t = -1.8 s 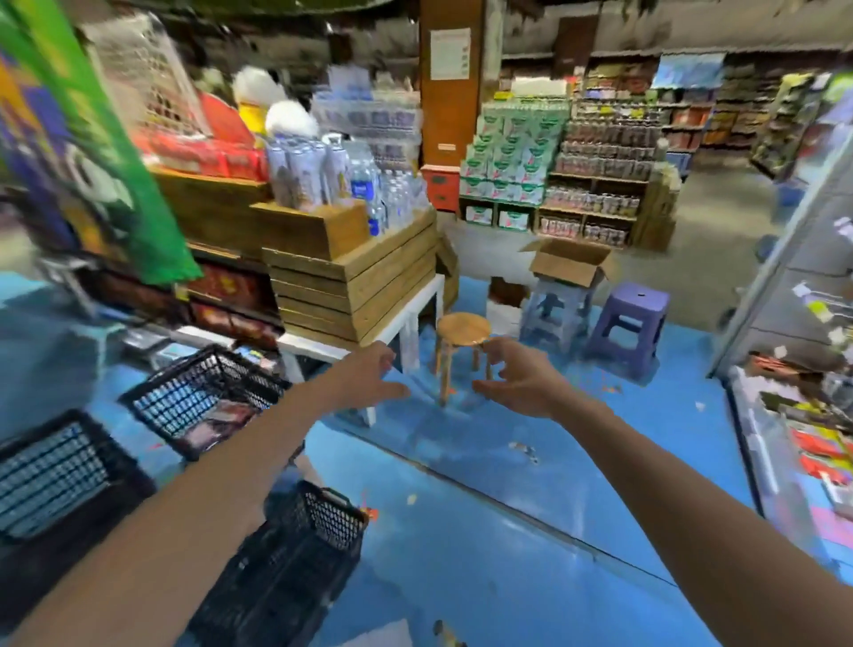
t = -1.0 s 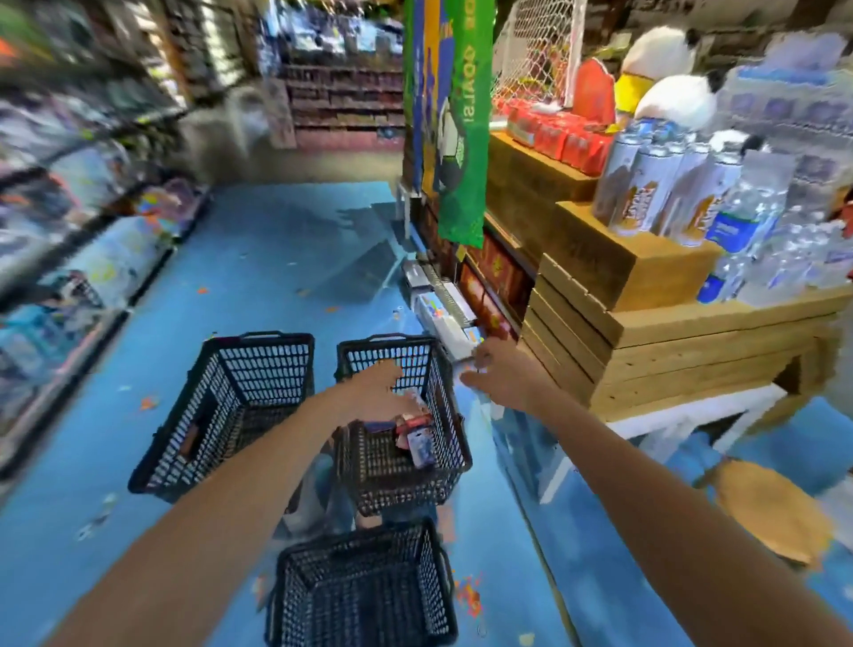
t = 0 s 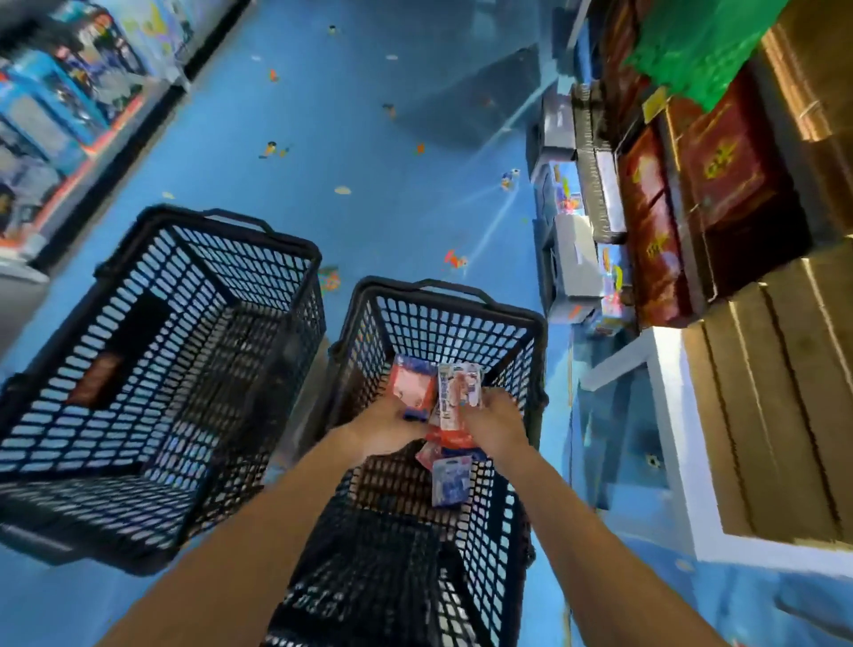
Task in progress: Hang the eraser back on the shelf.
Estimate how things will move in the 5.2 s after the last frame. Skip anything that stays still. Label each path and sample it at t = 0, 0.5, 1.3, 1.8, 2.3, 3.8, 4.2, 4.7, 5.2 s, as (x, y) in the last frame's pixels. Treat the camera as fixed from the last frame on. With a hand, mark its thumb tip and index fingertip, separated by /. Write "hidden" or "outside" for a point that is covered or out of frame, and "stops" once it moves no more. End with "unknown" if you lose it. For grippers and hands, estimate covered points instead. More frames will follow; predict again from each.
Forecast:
blue Hello Kitty blister pack: hidden hidden (469, 400) (464, 408) (457, 397) outside hidden hidden hidden
red Hello Kitty blister pack: (458, 400) (459, 392) (430, 412) (410, 414) (405, 412) hidden hidden hidden hidden
left hand: (432, 434)/(429, 426) (458, 426)/(451, 416) (434, 432)/(431, 407) (393, 414)/(392, 402) (384, 413)/(383, 400) outside unknown
right hand: (455, 410)/(468, 406) (451, 406)/(468, 408) (423, 409)/(446, 414) (445, 436)/(450, 433) (456, 419)/(451, 410) outside unknown

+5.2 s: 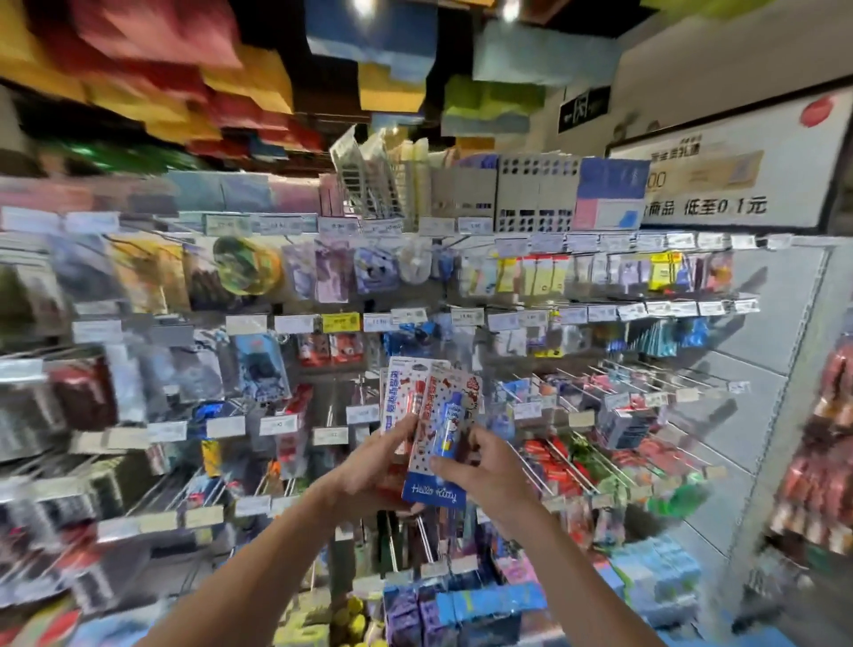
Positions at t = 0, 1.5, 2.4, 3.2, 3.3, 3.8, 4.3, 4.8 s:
blue Hello Kitty blister pack: (444, 436) (367, 409) (351, 378) (318, 377) (317, 375) (304, 359) (309, 358) (302, 351)
red Hello Kitty blister pack: (405, 407) (292, 390) (270, 345) (237, 319) (241, 311) (237, 294) (250, 295) (246, 287)
red Hello Kitty blister pack: (386, 400) (262, 396) (220, 351) (207, 330) (216, 319) (218, 295) (238, 293) (223, 284)
left hand: (421, 413)/(439, 448) (314, 422)/(302, 422) (281, 378)/(268, 381) (254, 353)/(262, 356) (261, 345)/(269, 350) (258, 328)/(269, 330) (269, 335)/(272, 330) (262, 320)/(266, 312)
right hand: (427, 466)/(442, 456) (367, 435)/(388, 419) (349, 396)/(366, 381) (319, 386)/(329, 385) (320, 382)/(337, 371) (302, 358)/(331, 344) (305, 360)/(332, 344) (298, 363)/(311, 359)

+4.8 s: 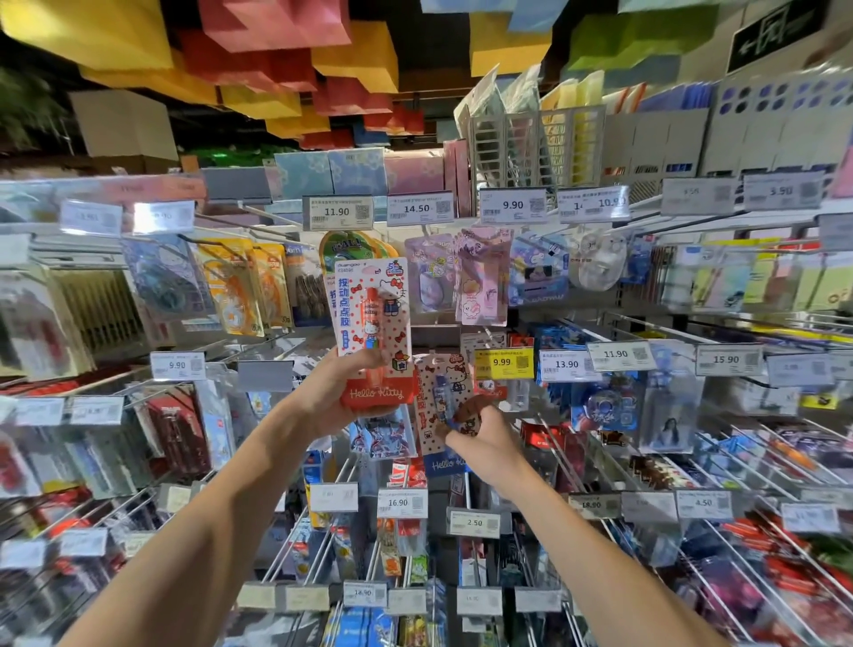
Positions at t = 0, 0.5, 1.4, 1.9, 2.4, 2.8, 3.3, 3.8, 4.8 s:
red Hello Kitty blister pack: (375, 332) (374, 331) (399, 364) (450, 418) (443, 407) (443, 372) (443, 372) hidden hidden
red Hello Kitty blister pack: (332, 307) (342, 314) (358, 327) (377, 342) (377, 341) (379, 342) (407, 408) (442, 417) (450, 410)
left hand: (390, 367)/(392, 348) (388, 364)/(393, 347) (356, 322)/(401, 349) (352, 320)/(400, 350) (355, 321)/(396, 346) (370, 326)/(399, 349) (372, 331)/(406, 345) (374, 329)/(405, 340) (353, 529)/(351, 513)
right hand: (437, 428)/(455, 419) (437, 418)/(446, 408) (413, 409)/(412, 383) (470, 453)/(479, 422) (464, 436)/(459, 428) (432, 377)/(432, 397) (401, 441)/(411, 414) (442, 443)/(458, 429) (393, 524)/(397, 520)

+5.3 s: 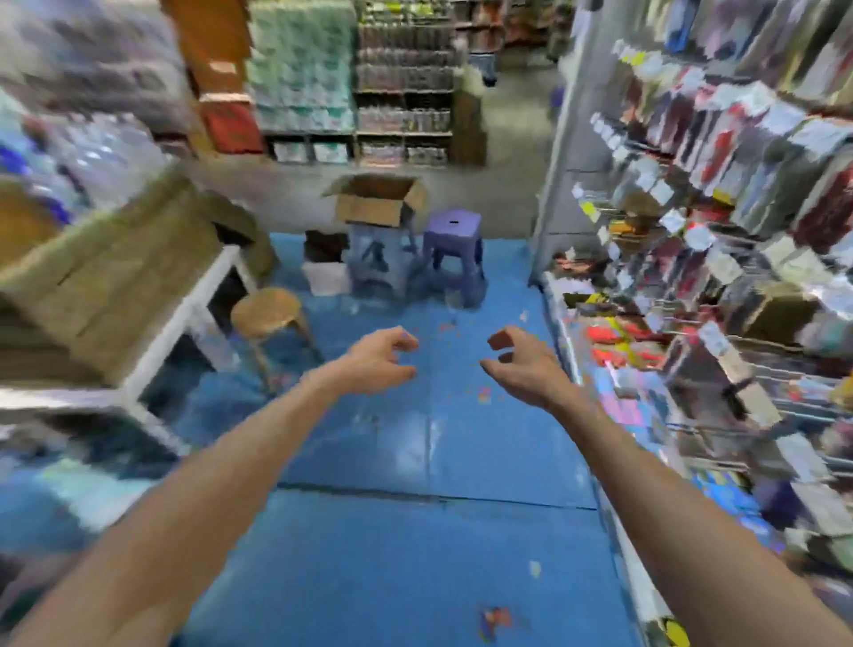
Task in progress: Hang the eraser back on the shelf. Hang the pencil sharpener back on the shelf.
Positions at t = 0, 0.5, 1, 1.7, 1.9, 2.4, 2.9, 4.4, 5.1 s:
left hand: (410, 373)/(413, 351) outside outside outside outside outside outside outside outside
right hand: (486, 366)/(493, 351) outside outside outside outside outside outside outside outside

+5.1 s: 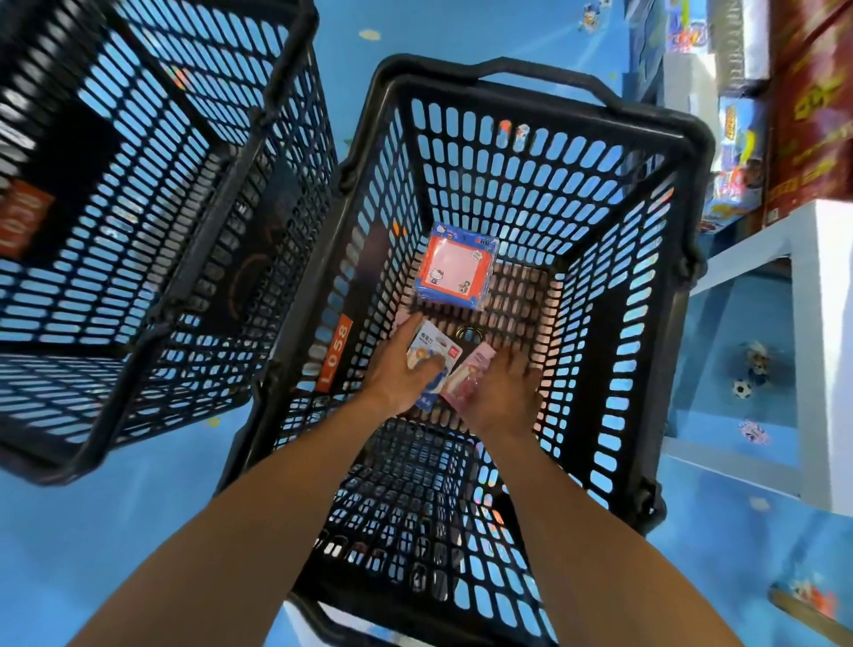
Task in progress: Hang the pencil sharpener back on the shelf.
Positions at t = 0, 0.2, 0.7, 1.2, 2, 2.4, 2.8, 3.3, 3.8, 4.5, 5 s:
pink pencil sharpener pack: (468, 378) (468, 385) (486, 370) (443, 475) hidden hidden hidden hidden hidden hidden hidden
blue pencil sharpener pack: (431, 363) (433, 362) (437, 374) (378, 513) hidden hidden hidden hidden hidden hidden hidden
left hand: (445, 356)/(422, 318) (444, 361)/(424, 320) (459, 358)/(454, 334) (438, 447)/(464, 447) unknown
right hand: (455, 402)/(508, 351) (460, 393)/(497, 371) (488, 352)/(477, 352) (490, 440)/(472, 433) unknown

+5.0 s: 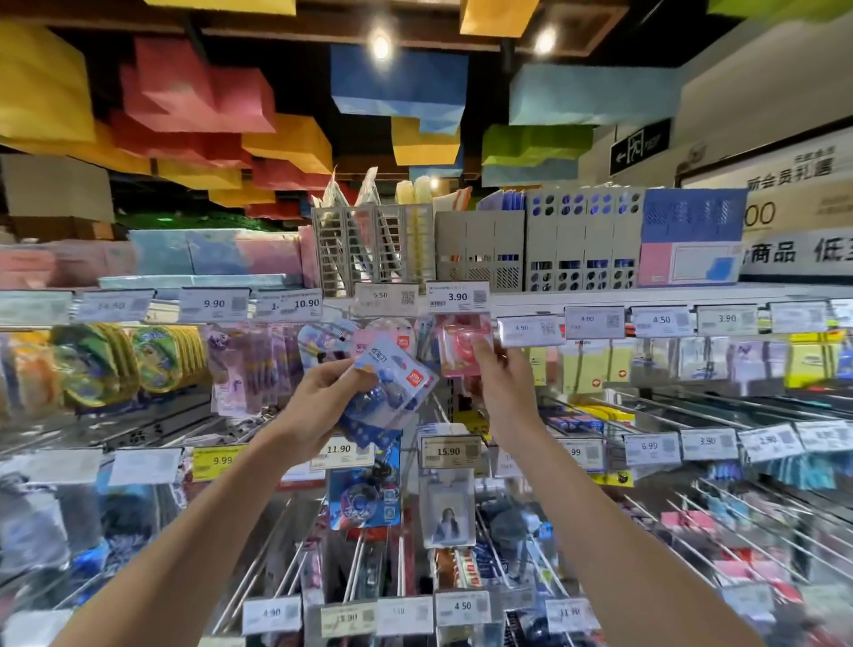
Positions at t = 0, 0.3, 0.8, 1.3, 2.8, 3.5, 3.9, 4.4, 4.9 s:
blue pencil sharpener pack: (392, 383) (392, 345) (407, 297) (406, 286) (439, 299) (430, 281) (426, 281) (428, 284) (438, 297)
blue pencil sharpener pack: (373, 424) (412, 382) (441, 312) (440, 299) (482, 335) (450, 348) (456, 350) (448, 347) hidden
pink pencil sharpener pack: (382, 340) (403, 309) (442, 248) (441, 237) (411, 263) stops
left hand: (382, 375)/(386, 389) (387, 347)/(396, 350) (405, 287)/(429, 281) (398, 273)/(424, 275) (417, 278)/(445, 280) (383, 263)/(427, 261) (377, 262)/(424, 260) (378, 265)/(424, 259) (412, 303)/(431, 274)
right hand: (471, 330)/(469, 349) (473, 340)/(483, 364) (471, 344)/(469, 363) (460, 343)/(463, 364) (490, 333)/(504, 342) (459, 345)/(465, 356) (466, 350)/(464, 363) (460, 335)/(465, 370) (467, 304)/(447, 341)

